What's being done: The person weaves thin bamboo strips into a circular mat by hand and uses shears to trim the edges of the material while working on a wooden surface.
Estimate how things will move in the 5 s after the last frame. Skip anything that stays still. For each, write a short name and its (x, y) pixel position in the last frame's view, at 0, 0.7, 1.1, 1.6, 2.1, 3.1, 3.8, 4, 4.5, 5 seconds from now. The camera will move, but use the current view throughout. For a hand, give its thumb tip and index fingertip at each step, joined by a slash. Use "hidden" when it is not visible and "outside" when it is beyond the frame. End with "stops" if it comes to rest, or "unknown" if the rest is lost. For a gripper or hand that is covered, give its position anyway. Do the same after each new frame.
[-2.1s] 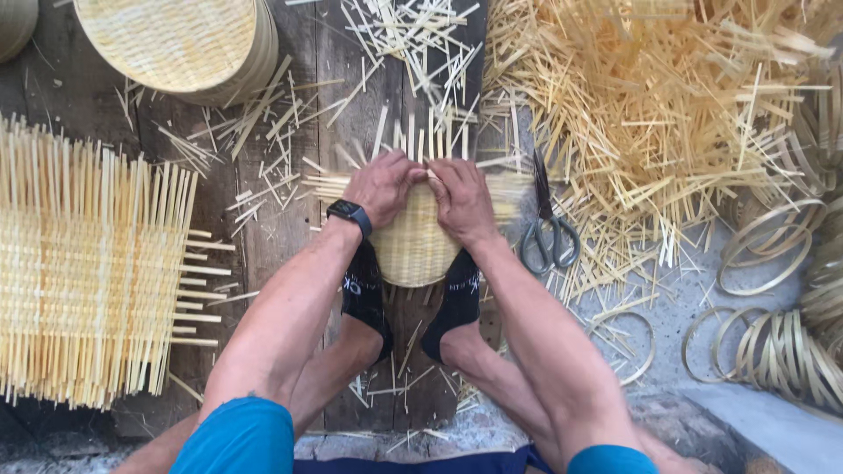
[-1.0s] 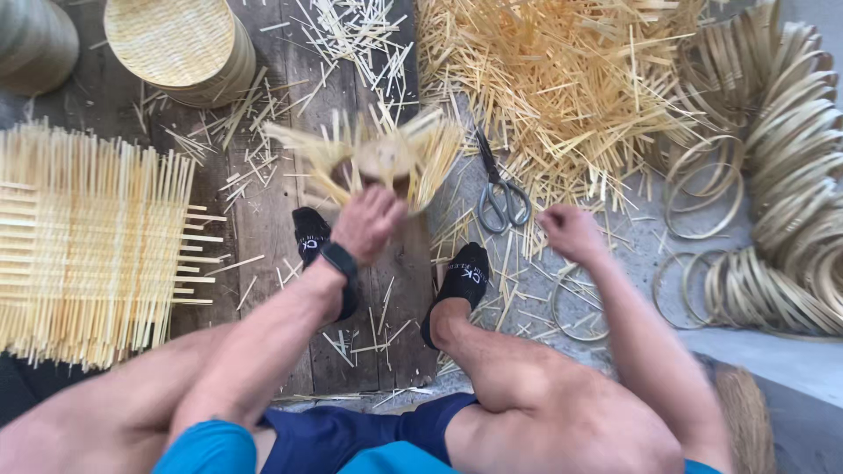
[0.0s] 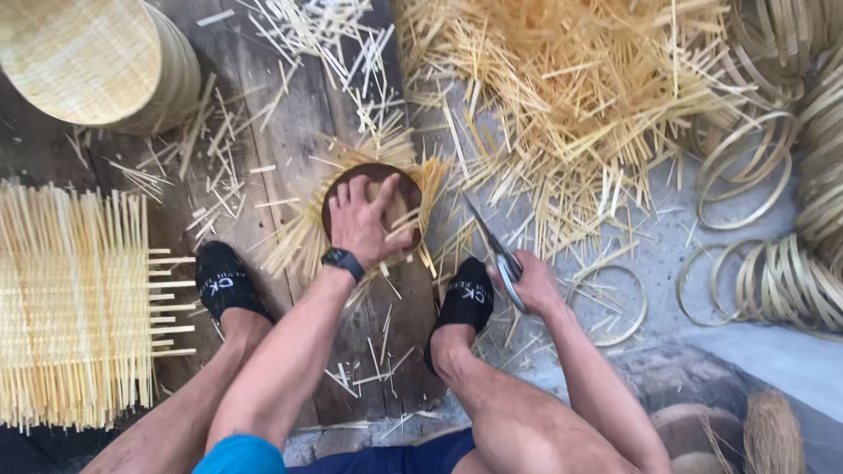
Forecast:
round woven bamboo tray: (369, 211) (371, 215) (378, 215) (383, 214) (396, 219) (394, 221) (389, 228) (384, 227) (378, 223) (386, 231)
round dark wooden mold: (373, 208) (375, 214) (383, 216) (385, 214) (398, 220) (395, 220) (387, 228) (384, 225) (378, 222) (388, 230)
gray-handled metal shears: (501, 257) (470, 221) (476, 209) (468, 204) (464, 205) (463, 198) (469, 209) (461, 212) (472, 208) (465, 215)
bunch of bamboo strip offcuts: hidden hidden hidden hidden hidden hidden hidden hidden (442, 206) (465, 215)
left hand: (407, 240)/(388, 176) (408, 237)/(387, 184) (404, 255)/(404, 197) (420, 240)/(393, 187) (406, 263)/(423, 204) (404, 259)/(419, 204) (419, 249)/(384, 197) (414, 238)/(372, 191) (405, 246)/(380, 192) (409, 260)/(403, 202)
right hand: (490, 272)/(511, 267) (468, 234)/(493, 224) (484, 216)/(498, 203) (473, 216)/(498, 193) (474, 217)/(487, 195) (475, 218)/(498, 193) (482, 218)/(495, 201) (458, 228)/(486, 194) (478, 229)/(503, 203) (468, 217)/(482, 211)

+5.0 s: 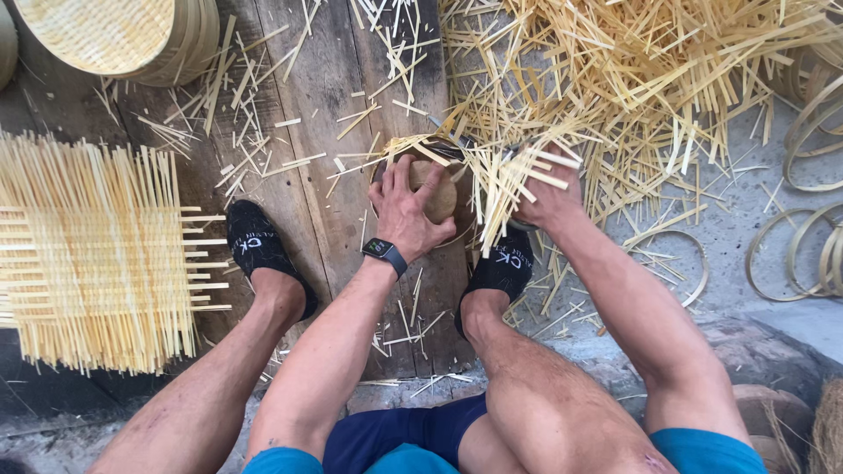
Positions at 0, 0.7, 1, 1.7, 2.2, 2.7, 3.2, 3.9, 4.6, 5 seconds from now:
round woven bamboo tray: (421, 195) (415, 192) (415, 194) (426, 197) (432, 200) (429, 212) (425, 193) (429, 201) (366, 176) (355, 156)
round dark wooden mold: (423, 194) (416, 194) (415, 194) (425, 201) (430, 204) (428, 213) (422, 188) (437, 211) (505, 225) (456, 221)
gray-handled metal shears: (507, 178) (518, 174) (505, 173) (569, 127) stops
bunch of bamboo strip offcuts: (507, 178) (499, 184) (489, 184) (701, 172) hidden hidden hidden hidden hidden hidden
left hand: (446, 226)/(440, 163) (445, 226)/(446, 172) (436, 228)/(450, 179) (416, 142)/(400, 141) (438, 144)/(428, 141) (384, 204)/(377, 198) (387, 214)/(388, 211) (417, 231)/(404, 191) (325, 213)/(327, 202) (330, 211)/(349, 190)
right hand: (510, 180)/(526, 173) (521, 181)/(535, 175) (507, 182)/(523, 165) (540, 189)/(546, 185) (475, 190)/(481, 190) (522, 175)/(528, 168) (475, 217)/(470, 220) (446, 217)/(461, 193) (561, 224)/(522, 210) (499, 216)/(475, 206)

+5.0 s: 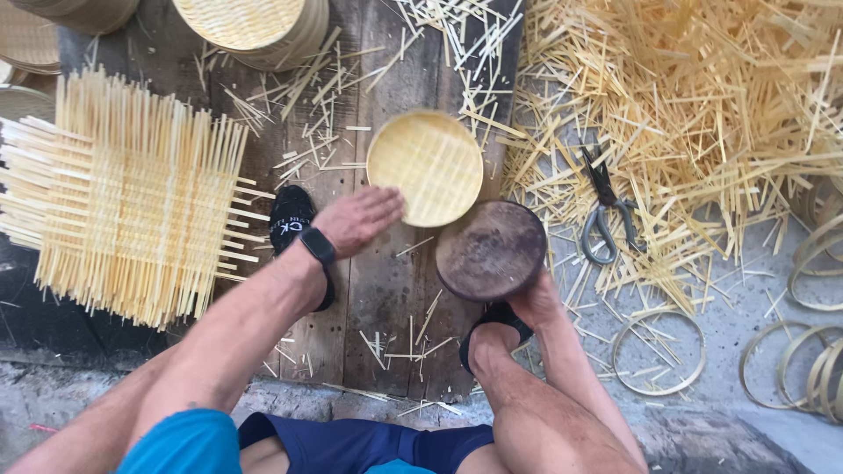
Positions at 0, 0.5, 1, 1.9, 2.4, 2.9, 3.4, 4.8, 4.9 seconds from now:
round woven bamboo tray: (424, 167) outside outside stops
round dark wooden mold: (491, 250) (437, 195) (437, 195) (437, 195) hidden hidden hidden hidden hidden
square woven bamboo mat: (134, 200) (134, 200) (136, 180) (337, 130) (444, 203) (447, 203) (453, 193) (482, 206) (482, 206)
thin bamboo hoop: (657, 352) (657, 352) (657, 352) (657, 352) (657, 352) (657, 352) (657, 352) (551, 220) (547, 236)
left hand: (379, 210)/(402, 196) (243, 31)/(256, 14) (255, 174)/(212, 108) (364, 219)/(368, 198) (433, 253)/(408, 193) (421, 231)/(398, 190) (425, 226)/(424, 198) (519, 152)/(528, 163) (517, 169)/(524, 176)
right hand: (528, 257)/(506, 243) (503, 236)/(472, 249) (500, 239)/(474, 249) (540, 226)/(499, 218) (514, 232)/(513, 218) (556, 242)/(571, 225) (484, 240)/(503, 216) (562, 315)/(573, 292) (574, 277)/(599, 245)

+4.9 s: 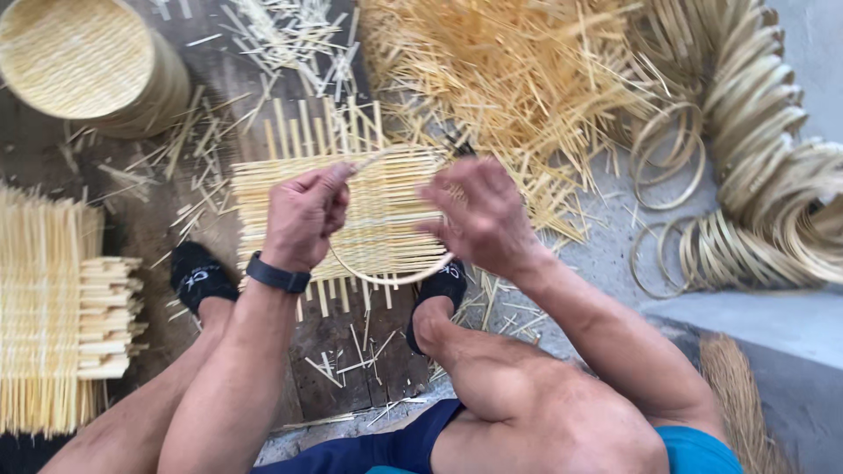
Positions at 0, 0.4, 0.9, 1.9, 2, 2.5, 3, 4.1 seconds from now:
thin bamboo hoop: (393, 215) (379, 278) (379, 242) (338, 193) (347, 205) (343, 212) (346, 217) (342, 210)
left hand: (342, 168)/(353, 172) (329, 159)/(360, 221) (317, 163)/(352, 199) (279, 182)/(277, 181) (300, 202)/(294, 193) (299, 224)/(294, 211) (301, 228)/(295, 217) (309, 198)/(301, 192)
right hand: (411, 234)/(416, 201) (361, 228)/(355, 213) (380, 180)/(377, 157) (405, 175)/(409, 166) (406, 184)/(411, 175) (400, 202)/(402, 191) (401, 201)/(404, 191) (347, 255)/(341, 202)

